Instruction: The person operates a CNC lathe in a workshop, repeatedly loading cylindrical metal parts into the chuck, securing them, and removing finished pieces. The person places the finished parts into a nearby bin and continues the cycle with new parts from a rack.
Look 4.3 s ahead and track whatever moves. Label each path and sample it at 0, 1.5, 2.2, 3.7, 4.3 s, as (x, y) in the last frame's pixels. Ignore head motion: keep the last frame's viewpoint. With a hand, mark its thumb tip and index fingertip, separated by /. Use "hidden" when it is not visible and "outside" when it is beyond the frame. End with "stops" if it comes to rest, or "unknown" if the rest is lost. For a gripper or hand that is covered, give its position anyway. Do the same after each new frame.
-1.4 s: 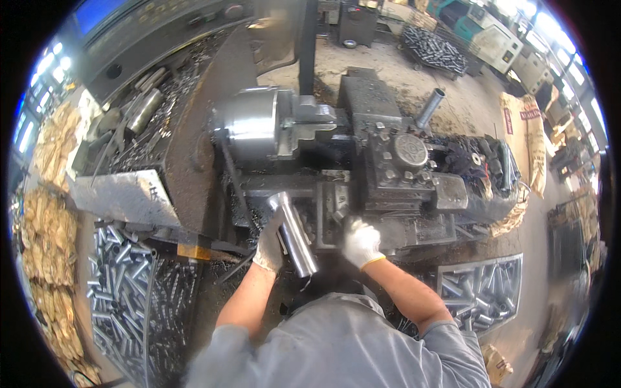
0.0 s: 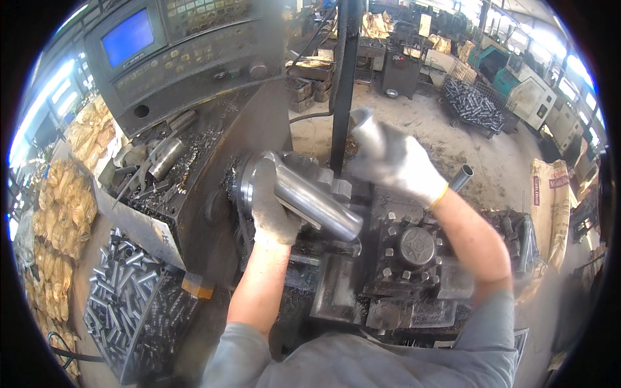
steel tube: (315, 202) (324, 203) (326, 203) (360, 198) (345, 203)
steel half sleeve: (369, 136) (352, 178) (322, 197) hidden hidden
left hand: (264, 159)/(292, 154) (273, 152)/(315, 154) (282, 161)/(310, 165) (197, 292)/(201, 296) (231, 129)/(217, 96)
right hand: (342, 168)/(358, 142) (362, 194)/(357, 188) (356, 220)/(349, 179) (381, 210)/(379, 208) (385, 263)/(374, 243)

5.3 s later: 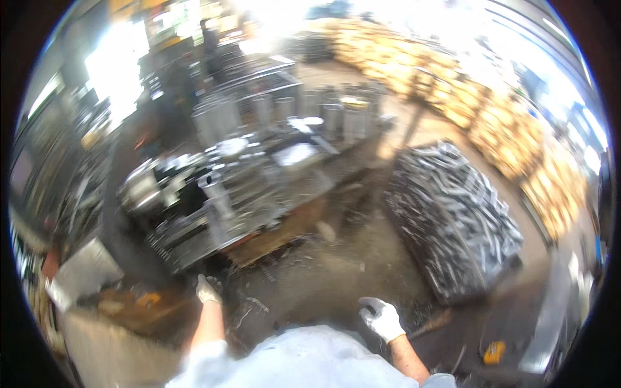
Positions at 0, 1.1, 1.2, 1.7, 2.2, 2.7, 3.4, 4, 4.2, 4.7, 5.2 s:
steel tube: hidden (197, 205) (172, 187) (217, 200) (213, 191) (213, 191) (213, 191) (182, 224) (182, 242) (171, 179) (198, 167)
steel tube: hidden (190, 157) (190, 157) (190, 157) (188, 161) (173, 150) (235, 211) (247, 185) stops
steel half sleeve: hidden hidden hidden hidden hidden (196, 164) (216, 254) (182, 239) (185, 254) (190, 191) hidden
steel half sleeve: hidden hidden hidden hidden hidden (204, 157) (213, 215) (213, 215) (205, 216) (168, 158) hidden
left hand: (201, 275)/(210, 274) (218, 203)/(204, 199) (189, 190)/(176, 184) (232, 205)/(219, 198) (154, 184)/(136, 172) (184, 208)/(172, 187) (200, 236)/(211, 239) (159, 226)/(176, 218) (158, 241)/(180, 230) (205, 191)/(212, 192) (203, 285)/(205, 284)
right hand: (363, 312)/(362, 302) (210, 146)/(208, 145) (209, 159)/(209, 156) (238, 140)/(240, 137) (208, 173)/(212, 170) (209, 177)/(215, 165) (256, 241)/(251, 232) (236, 233)/(235, 230) (225, 229)/(226, 224) (196, 195)/(186, 171) (213, 172)/(212, 164)

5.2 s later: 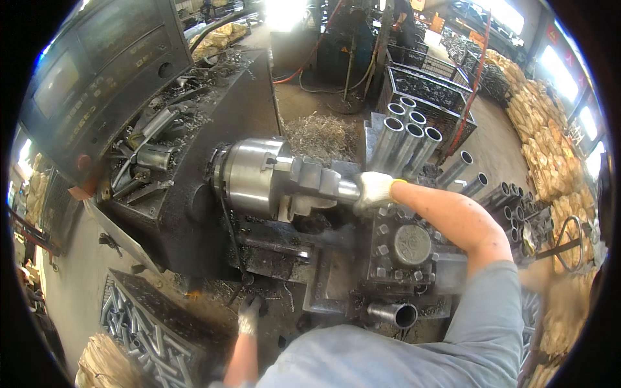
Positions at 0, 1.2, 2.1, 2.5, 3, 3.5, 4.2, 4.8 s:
steel tube: (393, 314) (393, 314) (394, 305) (397, 309) (398, 304) (397, 303) outside hidden
left hand: (259, 297)/(262, 293) (169, 295)/(158, 293) (183, 289)/(181, 288) (160, 282)/(146, 280) (127, 149)/(111, 130) (283, 370)/(277, 365) outside outside
right hand: (359, 212)/(362, 191) (444, 216)/(444, 191) (373, 309)/(381, 302) (378, 311)/(387, 301) (380, 306)/(391, 300) (387, 304)/(395, 293) outside unknown

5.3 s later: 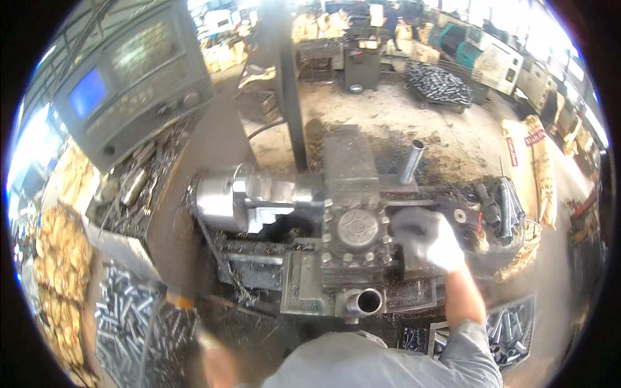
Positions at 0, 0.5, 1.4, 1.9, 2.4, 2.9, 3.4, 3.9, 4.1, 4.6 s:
steel tube: (302, 193) (302, 193) (312, 195) (260, 279) (356, 343) hidden hidden hidden hidden hidden
steel tube: (361, 304) (361, 304) (361, 304) (361, 304) (361, 304) (361, 304) (295, 322) (266, 280) (270, 262) (314, 196)
steel half sleeve: hidden hidden hidden (285, 285) (274, 304) (271, 307) (283, 323) (268, 284) (274, 274) (324, 203)
steel half sleeve: hidden hidden hidden (300, 273) (305, 279) (305, 279) (305, 279) (286, 274) (287, 271) (324, 194)
left hand: (198, 313)/(205, 309) (263, 325)/(264, 325) (246, 199)/(231, 174) (291, 278)/(288, 253) (273, 286)/(285, 285) (266, 284)/(281, 288) (274, 296)/(295, 305) (251, 258)/(275, 257) (269, 250)/(296, 245) (235, 296)/(239, 295)
right hand: (397, 237)/(394, 225) (345, 178)/(354, 181) (341, 202)/(344, 195) (298, 298)/(308, 256) (356, 365)/(361, 355) (487, 340)/(491, 339) (311, 325)/(307, 303) (281, 292)/(297, 278) (271, 289)/(287, 260) (338, 202)/(333, 187)

